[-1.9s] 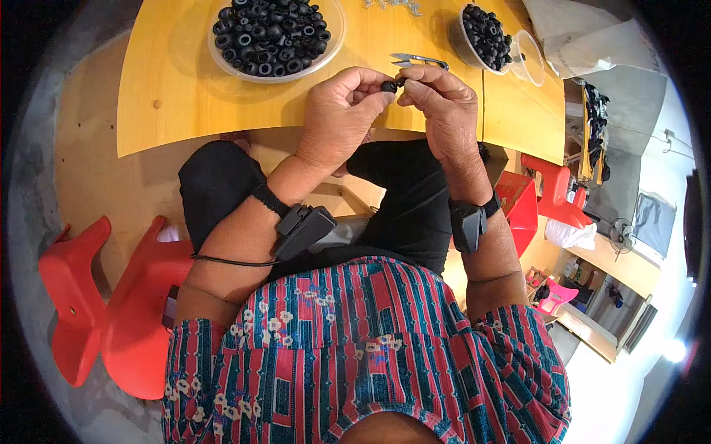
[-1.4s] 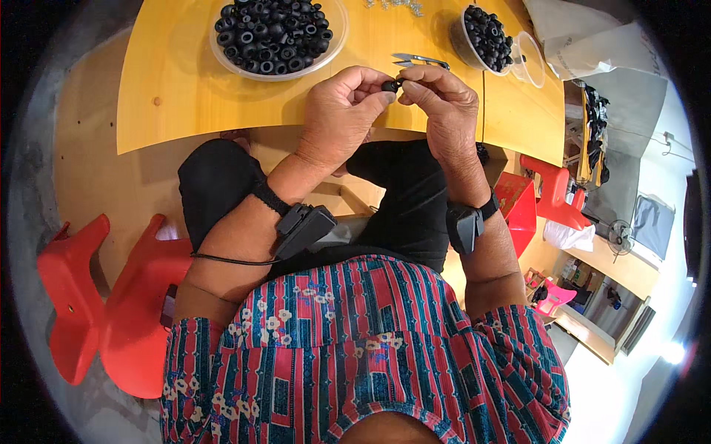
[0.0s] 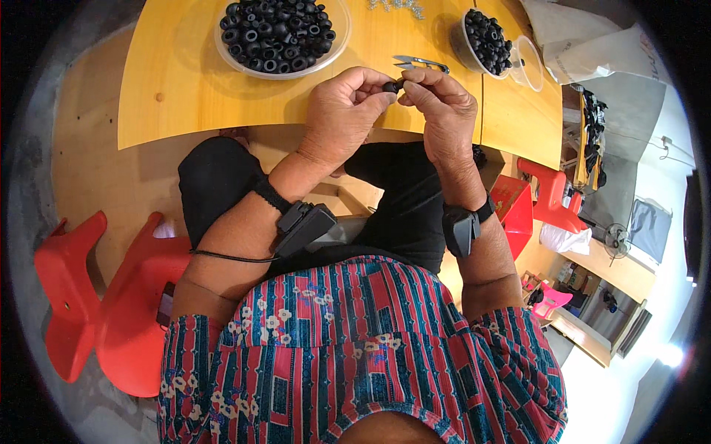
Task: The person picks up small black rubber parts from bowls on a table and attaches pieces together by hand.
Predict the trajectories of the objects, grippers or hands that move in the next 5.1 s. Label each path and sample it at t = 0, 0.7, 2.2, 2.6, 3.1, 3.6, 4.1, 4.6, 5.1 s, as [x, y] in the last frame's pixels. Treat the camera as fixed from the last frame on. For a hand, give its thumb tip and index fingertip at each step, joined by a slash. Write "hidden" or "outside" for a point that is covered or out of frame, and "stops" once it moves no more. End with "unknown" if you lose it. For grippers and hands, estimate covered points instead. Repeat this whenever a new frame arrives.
small black rubber part: [392, 87] [392, 86] [389, 91] [370, 114] [369, 120] [377, 131] [374, 130] stops
left hand: [391, 97]/[390, 88] [391, 96]/[389, 87] [385, 99]/[386, 93] [366, 125]/[368, 113] [363, 128]/[363, 116] [368, 137]/[370, 124] [365, 133]/[370, 121] [368, 134]/[376, 123] [363, 129]/[372, 117]
right hand: [408, 87]/[407, 75] [408, 87]/[407, 72] [400, 96]/[400, 79] [386, 115]/[383, 105] [386, 123]/[382, 114] [388, 134]/[393, 128] [384, 135]/[392, 128] [390, 132]/[395, 125] [388, 128]/[398, 123]

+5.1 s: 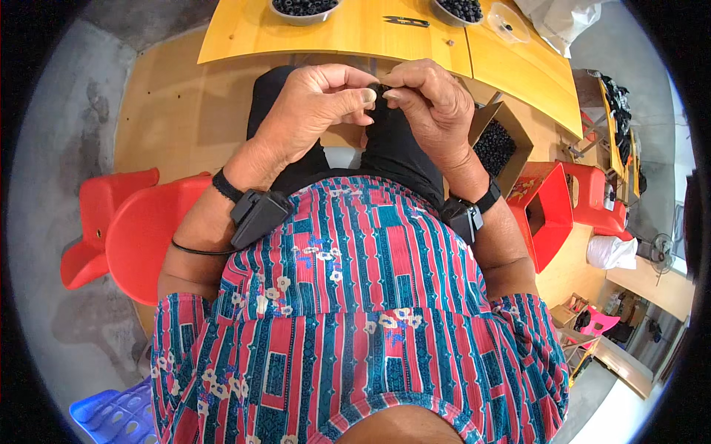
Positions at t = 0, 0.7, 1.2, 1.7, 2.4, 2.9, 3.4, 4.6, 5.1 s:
small black rubber part: [377, 90] [369, 85] [365, 87] [364, 86] [364, 80] [366, 77] [372, 77] [369, 70] [371, 76]
left hand: [366, 94]/[376, 88] [361, 92]/[363, 80] [354, 94]/[361, 79] [355, 97]/[359, 80] [357, 89]/[360, 76] [357, 86]/[361, 74] [364, 86]/[369, 74] [360, 75]/[369, 70] [364, 83]/[372, 77]
right hand: [389, 91]/[395, 82] [386, 84]/[381, 78] [385, 84]/[376, 102] [378, 96]/[385, 92] [373, 91]/[381, 85] [377, 88]/[380, 82] [388, 78]/[383, 65] [376, 71]/[379, 66] [382, 80]/[384, 70]

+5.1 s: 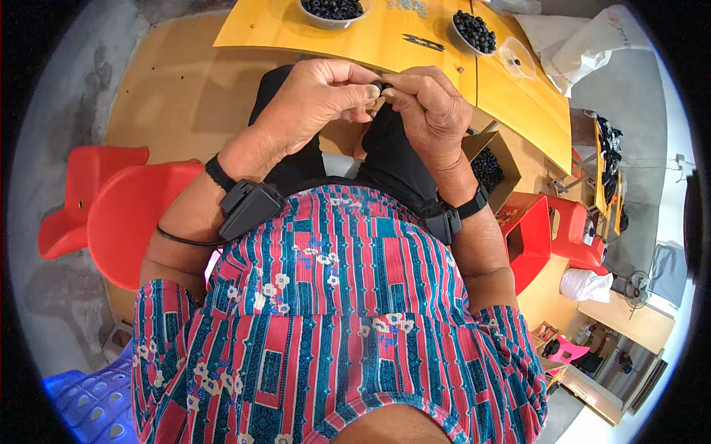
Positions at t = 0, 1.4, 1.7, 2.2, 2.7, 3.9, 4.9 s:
small black rubber part: [380, 85] [369, 82] [365, 84] [367, 88] [368, 89] [364, 97] [369, 82]
left hand: [373, 91]/[380, 87] [360, 90]/[364, 75] [359, 92]/[364, 76] [368, 113]/[373, 62] [382, 113]/[379, 75] [355, 82]/[375, 71] [371, 109]/[374, 74]
right hand: [390, 91]/[394, 81] [393, 79]/[365, 92] [382, 80]/[362, 93] [367, 101]/[368, 86] [364, 107]/[365, 78] [353, 118]/[363, 81] [372, 94]/[366, 86]

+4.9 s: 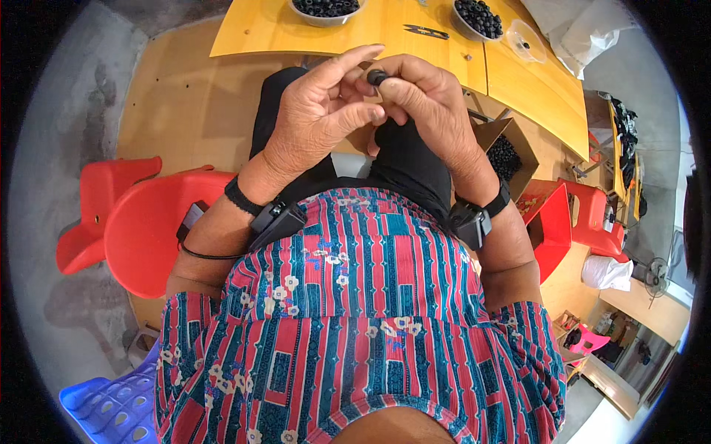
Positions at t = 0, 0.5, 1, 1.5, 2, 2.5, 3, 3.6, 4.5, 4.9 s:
left hand: [381, 106]/[382, 69] [364, 89]/[364, 76] [367, 88]/[367, 82] [369, 88]/[370, 84] [368, 88]/[371, 84] [360, 83]/[366, 81] [358, 77]/[362, 73] [358, 75]/[363, 70] [360, 78]/[362, 68] [355, 75]/[363, 67]
right hand: [381, 90]/[374, 81] [383, 73]/[374, 94] [385, 76]/[376, 73] [388, 81]/[382, 76] [388, 82]/[385, 73] [386, 78]/[376, 70] [384, 66]/[374, 68] [381, 71]/[375, 67] [386, 60]/[359, 57] [388, 57]/[361, 48]

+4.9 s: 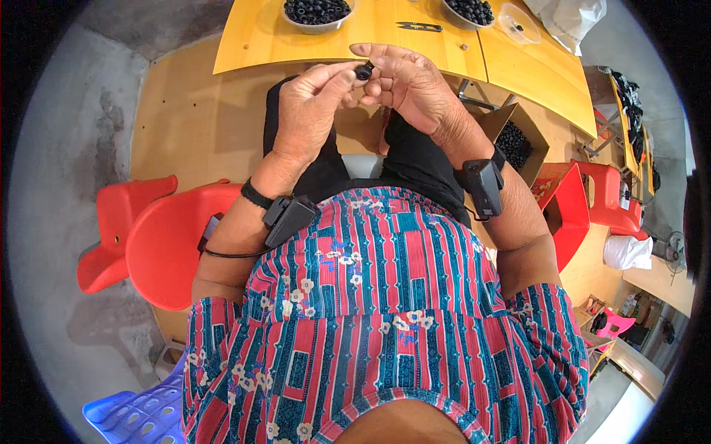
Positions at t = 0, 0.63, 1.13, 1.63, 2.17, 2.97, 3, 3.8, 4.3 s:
small black rubber part: [363, 71] [364, 77] [366, 81] [366, 86] [365, 88] [369, 82] [373, 81] [364, 87] [358, 88]
left hand: [352, 79]/[358, 71] [358, 85]/[360, 72] [360, 91]/[359, 79] [362, 94]/[359, 83] [371, 100]/[371, 75] [371, 97]/[376, 73] [371, 97]/[377, 73] [363, 95]/[362, 89] [358, 97]/[355, 88]
right hand: [379, 58]/[353, 53] [377, 65]/[353, 61] [376, 70]/[355, 64] [372, 78]/[353, 62] [366, 98]/[362, 56] [377, 84]/[373, 44] [381, 80]/[376, 40] [375, 72]/[356, 82] [364, 73]/[358, 109]

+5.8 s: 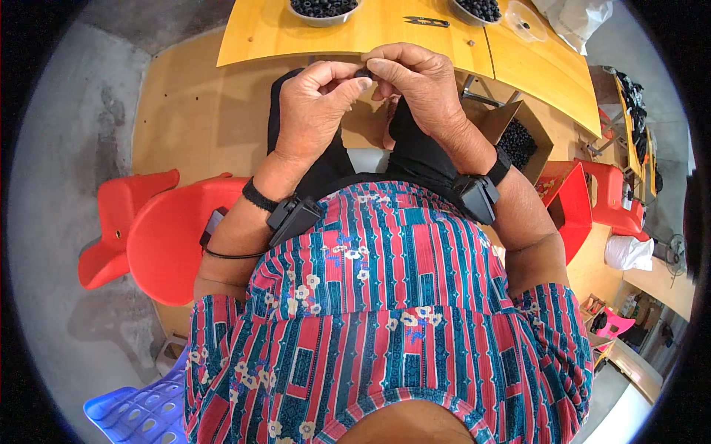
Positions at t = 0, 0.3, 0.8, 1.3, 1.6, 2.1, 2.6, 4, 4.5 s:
small black rubber part: [363, 74] [363, 74] [362, 77] [360, 74] [372, 78] [376, 90] [378, 84] [506, 15] hidden
left hand: [364, 84]/[360, 76] [364, 83]/[361, 76] [362, 88]/[359, 78] [364, 86]/[362, 67] [376, 103]/[370, 60] [388, 104]/[381, 75] [386, 95]/[384, 70] [407, 138]/[418, 128] [416, 154]/[429, 143]
right hand: [373, 64]/[366, 63] [372, 67]/[367, 66] [375, 66]/[363, 71] [371, 68]/[366, 92] [374, 91]/[370, 76] [371, 109]/[370, 82] [373, 94]/[374, 81] [504, 15]/[509, 19] [481, 10]/[491, 11]

